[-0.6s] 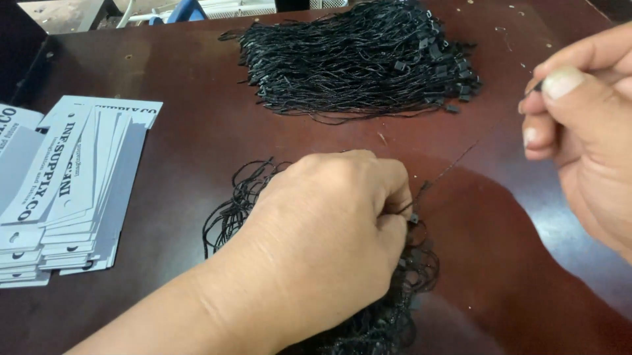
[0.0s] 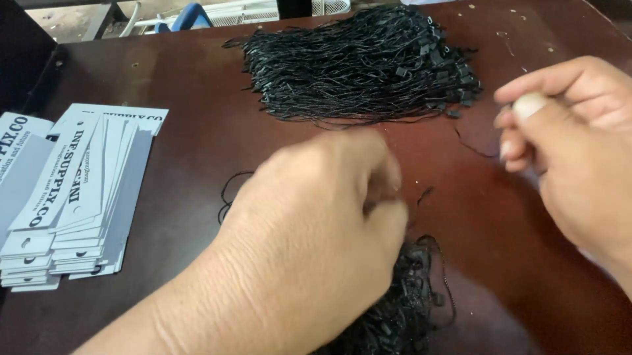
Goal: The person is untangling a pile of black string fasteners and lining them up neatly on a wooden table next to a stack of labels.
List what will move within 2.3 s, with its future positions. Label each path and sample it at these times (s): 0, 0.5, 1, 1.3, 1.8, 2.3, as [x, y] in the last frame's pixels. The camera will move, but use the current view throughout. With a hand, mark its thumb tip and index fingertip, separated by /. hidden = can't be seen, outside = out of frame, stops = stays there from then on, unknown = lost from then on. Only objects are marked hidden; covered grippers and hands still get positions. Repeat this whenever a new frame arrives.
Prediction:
black string fastener: [478, 151] [454, 118] [374, 136] [374, 120] [377, 114] hidden
left hand: [380, 207]/[386, 205] [395, 149]/[402, 175] [275, 137]/[277, 148] [281, 122]/[274, 136] [278, 110]/[278, 121] [347, 135]/[331, 153]
right hand: [521, 98]/[508, 93] [540, 63]/[537, 68] [470, 125]/[465, 136] [463, 114]/[473, 124] [476, 105]/[470, 112] [417, 144]/[393, 136]

